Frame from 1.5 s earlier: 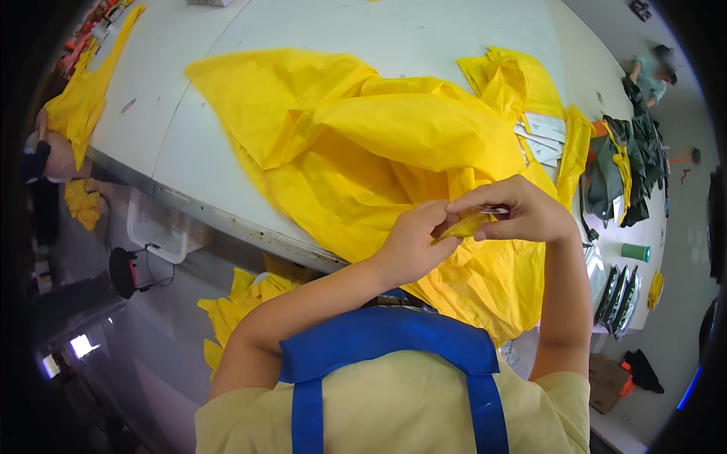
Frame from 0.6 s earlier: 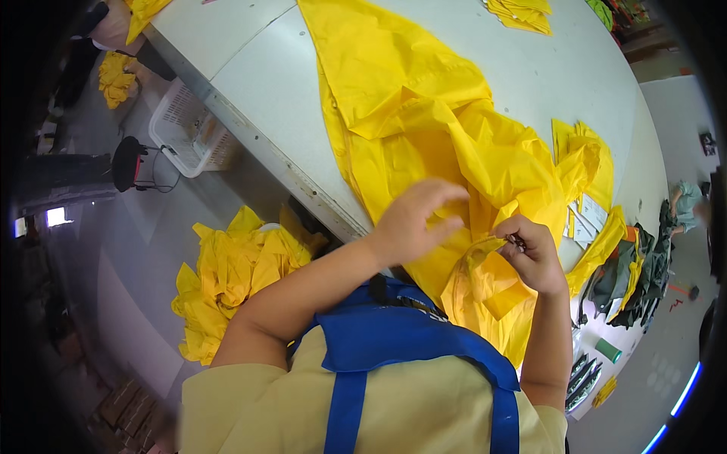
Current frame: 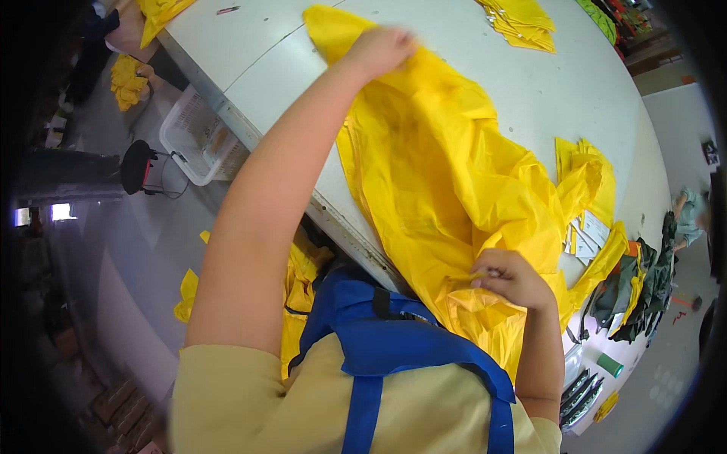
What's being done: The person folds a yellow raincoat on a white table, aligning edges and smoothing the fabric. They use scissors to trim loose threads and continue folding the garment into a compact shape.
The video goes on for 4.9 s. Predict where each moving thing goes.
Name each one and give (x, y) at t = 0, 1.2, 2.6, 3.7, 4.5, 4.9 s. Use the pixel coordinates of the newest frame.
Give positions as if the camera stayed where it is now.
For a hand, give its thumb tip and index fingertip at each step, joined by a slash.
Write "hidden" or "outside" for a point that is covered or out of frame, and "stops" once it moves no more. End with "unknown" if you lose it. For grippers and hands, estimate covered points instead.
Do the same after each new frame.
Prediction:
yellow raincoat: (454, 193) (446, 185) (498, 210) (479, 236) (492, 212) (487, 210)
small metal thread snips: (494, 272) hidden (518, 256) (599, 238) (485, 265) (465, 241)
left hand: (399, 67)/(394, 65) (303, 127)/(303, 126) (490, 269)/(500, 262) (405, 209)/(380, 161) (434, 253)/(432, 172) (435, 258)/(439, 181)
right hand: (475, 281)/(481, 273) (568, 193)/(568, 187) (494, 275)/(503, 267) (596, 229)/(591, 220) (448, 273)/(460, 238) (459, 257)/(474, 229)

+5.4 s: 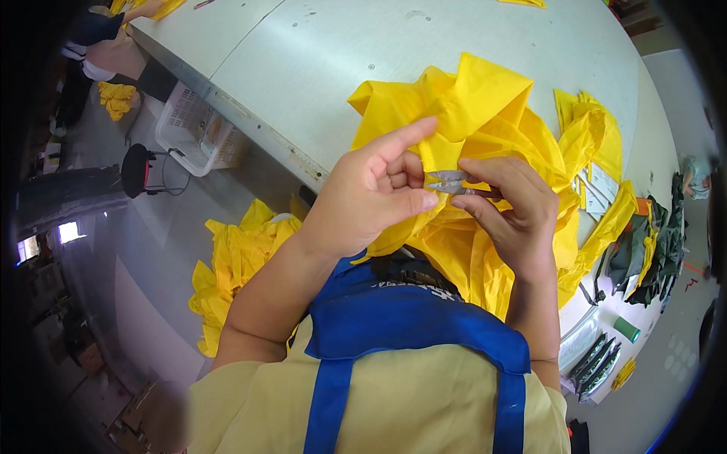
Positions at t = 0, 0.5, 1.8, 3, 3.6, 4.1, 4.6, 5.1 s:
yellow raincoat: (483, 142) (497, 179) (487, 205) (547, 179) (559, 180) (559, 190) (535, 164) (539, 183)
small metal thread snips: (454, 183) (468, 198) (570, 308) (504, 156) (502, 166) (521, 179) (537, 243) (542, 281)
left hand: (433, 206)/(433, 130) (457, 112)/(461, 65) (487, 185)/(479, 143) (465, 81)/(467, 75) (489, 161)/(487, 100) (488, 158)/(495, 97) (492, 14)/outside outside
right hand: (457, 199)/(468, 169) (425, 227)/(460, 191) (563, 298)/(570, 306) (484, 160)/(478, 163) (482, 160)/(476, 179) (498, 182)/(492, 183) (552, 234)/(546, 233) (566, 283)/(558, 287)

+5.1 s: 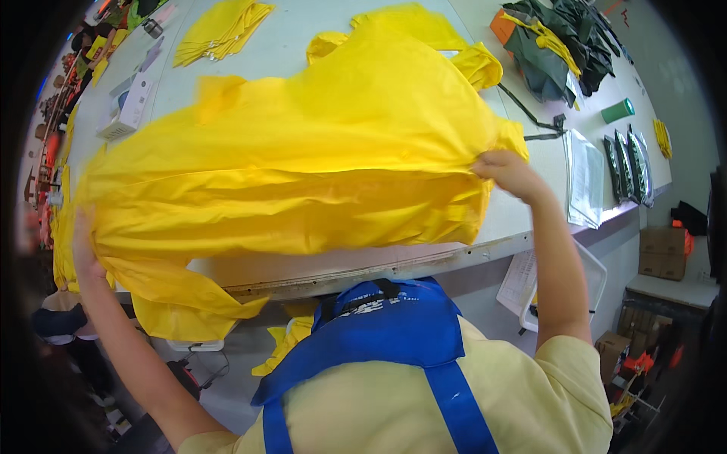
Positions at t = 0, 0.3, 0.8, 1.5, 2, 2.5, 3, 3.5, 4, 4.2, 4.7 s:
yellow raincoat: (312, 165) (306, 184) (322, 186) (343, 195) (344, 194) (344, 199) (344, 188) (340, 184) (343, 201) (339, 209) (343, 208)
small metal thread snips: (466, 188) (493, 191) (539, 184) (442, 189) (453, 198) (464, 207) (456, 176) (450, 176) (391, 201) (363, 212) (369, 214)
left hand: (93, 205)/(97, 192) (102, 211)/(102, 204) (108, 219)/(107, 213) (160, 245)/(156, 233) (144, 243)/(139, 229) (241, 221)/(222, 200) (366, 209)/(361, 207) (364, 213)/(356, 210) (281, 246)/(278, 242) (277, 255)/(275, 251) (289, 258)/(285, 256)
right hand: (476, 170)/(479, 178) (472, 199)/(472, 205) (516, 193)/(511, 189) (428, 204)/(447, 198) (468, 191)/(475, 197) (458, 210)/(464, 200) (446, 186)/(451, 187) (443, 188)/(452, 188) (435, 176)/(432, 171) (361, 219)/(362, 214) (365, 226)/(371, 220)

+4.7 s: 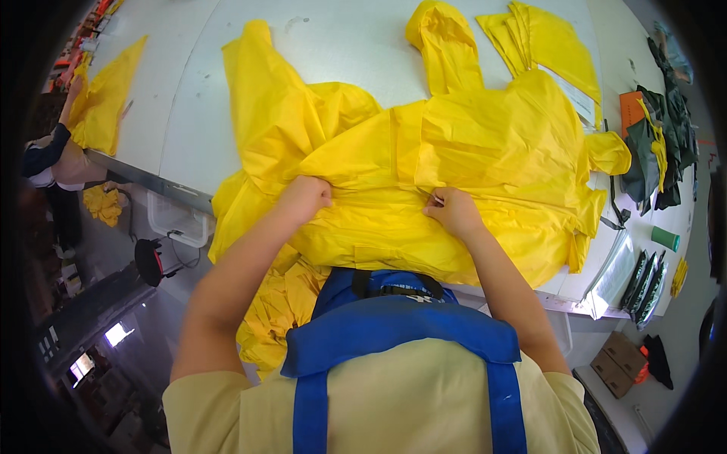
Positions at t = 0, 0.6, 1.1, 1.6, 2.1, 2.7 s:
yellow raincoat: (415, 182) (388, 188) (334, 206) (311, 205) (274, 228) (288, 219)
small metal thread snips: (437, 201) (443, 209) (299, 274) (309, 281) (293, 300) (309, 285)
left hand: (330, 203)/(325, 199) (265, 243)/(262, 232) (261, 229)/(265, 220) (255, 227)/(254, 211) (267, 264)/(264, 246) (287, 277)/(276, 263)
right hand: (428, 212)/(435, 208) (431, 216)/(436, 211) (305, 269)/(284, 260) (316, 271)/(304, 267) (290, 283)/(271, 278) (304, 271)/(294, 270)

